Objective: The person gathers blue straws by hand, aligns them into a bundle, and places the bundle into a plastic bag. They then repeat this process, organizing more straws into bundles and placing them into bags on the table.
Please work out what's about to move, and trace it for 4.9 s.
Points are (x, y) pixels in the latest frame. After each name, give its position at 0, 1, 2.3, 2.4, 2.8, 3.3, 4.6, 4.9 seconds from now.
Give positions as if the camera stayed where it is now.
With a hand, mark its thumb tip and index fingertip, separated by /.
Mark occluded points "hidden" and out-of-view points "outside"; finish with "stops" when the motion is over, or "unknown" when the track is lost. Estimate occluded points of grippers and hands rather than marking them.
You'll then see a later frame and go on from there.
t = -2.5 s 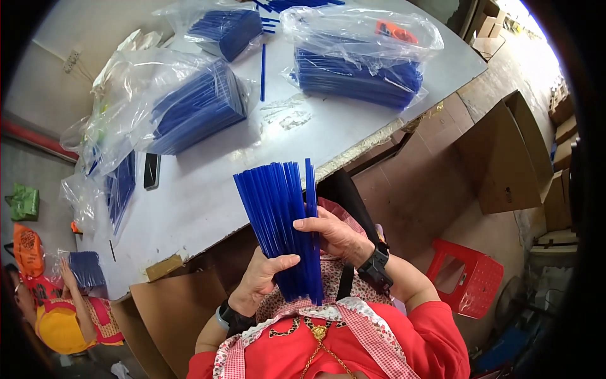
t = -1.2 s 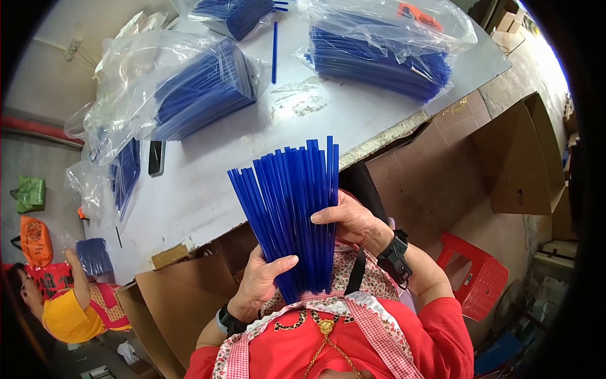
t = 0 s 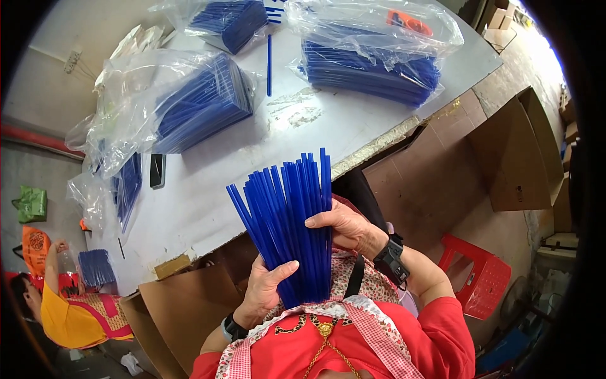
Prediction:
bundle of blue straws: (289, 227) (256, 195) (272, 246) (277, 247) (291, 243) (296, 243) (276, 233) (271, 233)
single blue straw: hidden (288, 164) (281, 54) stops
left hand: (296, 262)/(291, 243) (268, 260)/(263, 244) (272, 279)/(272, 255) (275, 280)/(273, 255) (289, 283)/(284, 253) (291, 280)/(288, 257) (299, 257)/(278, 224) (285, 259)/(276, 232)
right hand: (308, 223)/(292, 200) (256, 143)/(257, 139) (304, 196)/(271, 209) (311, 194)/(275, 208) (330, 191)/(287, 208) (331, 196)/(293, 204) (270, 221)/(265, 204) (289, 208)/(270, 205)

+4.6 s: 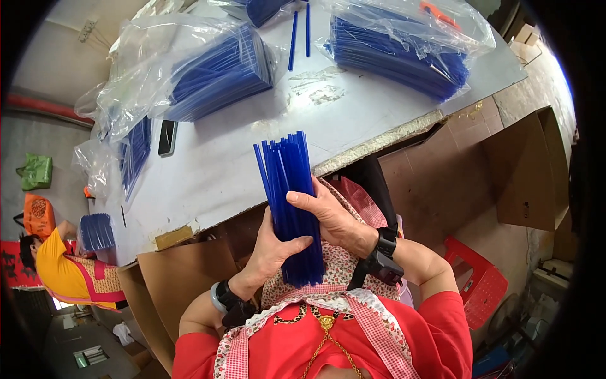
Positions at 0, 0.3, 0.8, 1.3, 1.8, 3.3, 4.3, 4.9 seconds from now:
left hand: (312, 236)/(294, 199) (298, 238)/(290, 208) (290, 237)/(289, 214) (290, 243)/(290, 219) (289, 247)/(290, 220) (296, 239)/(293, 212) (272, 244)/(280, 218) (300, 239)/(297, 207)
right hand: (288, 193)/(282, 176) (309, 182)/(287, 178) (313, 179)/(287, 178) (326, 168)/(291, 176) (334, 164)/(299, 174) (307, 196)/(287, 186) (320, 191)/(296, 185) (305, 181)/(286, 173)

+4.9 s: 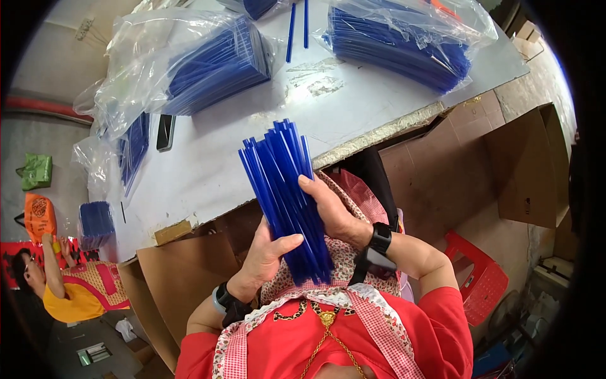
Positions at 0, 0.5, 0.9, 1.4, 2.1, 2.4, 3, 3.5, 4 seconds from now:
bundle of blue straws: (288, 203) (265, 208) (243, 266) (297, 273) (249, 223) (252, 215) (251, 218) stops
left hand: (298, 237)/(295, 204) (280, 259)/(296, 214) (255, 305)/(285, 278) (296, 262)/(313, 279) (254, 228)/(263, 199) (252, 220)/(257, 194) (238, 233)/(247, 199) (236, 232)/(243, 196) (254, 217)/(251, 192)
right hand: (303, 178)/(284, 170) (261, 203)/(288, 139) (280, 277)/(241, 241) (332, 287)/(311, 252) (257, 255)/(252, 241) (266, 237)/(258, 232) (271, 237)/(261, 228) (277, 242)/(268, 223) (269, 254)/(262, 229)

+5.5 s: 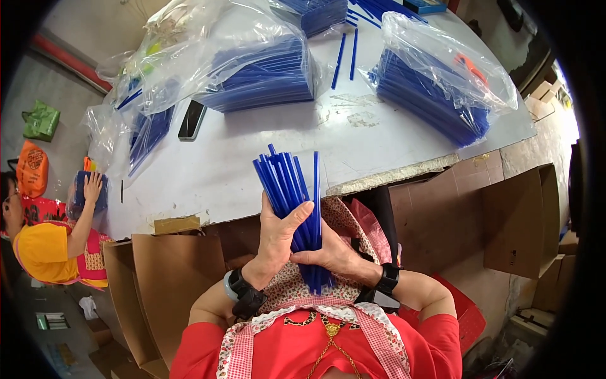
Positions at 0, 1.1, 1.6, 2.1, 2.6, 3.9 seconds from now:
bundle of blue straws: (297, 218) (296, 220) (312, 215) outside (425, 59) (436, 65)
left hand: (306, 207)/(292, 186) (273, 220)/(273, 200) (368, 217)/(351, 191) unknown
right hand: (297, 253)/(297, 217) (313, 249)/(301, 224) (329, 283)/(318, 235) (493, 49)/(495, 5) (464, 78)/(457, 54) (461, 70)/(451, 44)

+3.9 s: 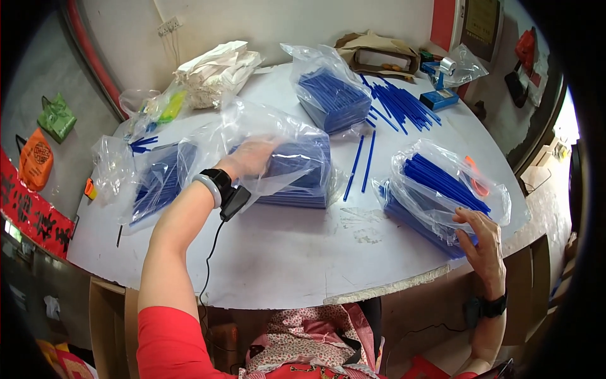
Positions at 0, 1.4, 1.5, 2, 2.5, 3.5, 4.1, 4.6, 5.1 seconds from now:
bundle of blue straws: hidden (335, 344) (336, 343) (336, 334) (334, 334) (352, 327) (351, 328) (349, 331) (332, 330)
left hand: (268, 165)/(286, 142) (336, 360)/(336, 342) (335, 358)/(335, 340) (340, 354)/(340, 331) (327, 357)/(329, 333) (339, 343)/(342, 330) (332, 338)/(339, 327) (328, 340)/(337, 328) (341, 346)/(335, 323)
right hand: (461, 232)/(460, 210) (353, 339)/(337, 323) (352, 339)/(337, 322) (345, 337)/(336, 319) (367, 315)/(341, 311) (380, 315)/(357, 310) (383, 315)/(358, 308) (388, 307)/(358, 306) (351, 314)/(333, 306)

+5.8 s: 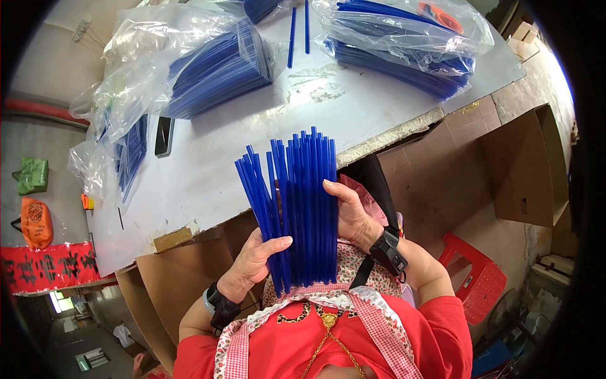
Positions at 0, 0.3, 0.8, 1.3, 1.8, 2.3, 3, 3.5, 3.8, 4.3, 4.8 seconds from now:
bundle of blue straws: (298, 210) (299, 211) (300, 213) (302, 214) (302, 214) (296, 219) (293, 218) (290, 220) (291, 220) (293, 219) (297, 208)
left hand: (292, 240)/(294, 217) (290, 239)/(290, 215) (290, 242)/(288, 215) (290, 240)/(290, 217) (282, 237)/(289, 219) (302, 239)/(294, 212) (290, 246)/(289, 220) (285, 249)/(285, 215) (283, 252)/(284, 217) (290, 252)/(290, 219) (319, 245)/(310, 216)

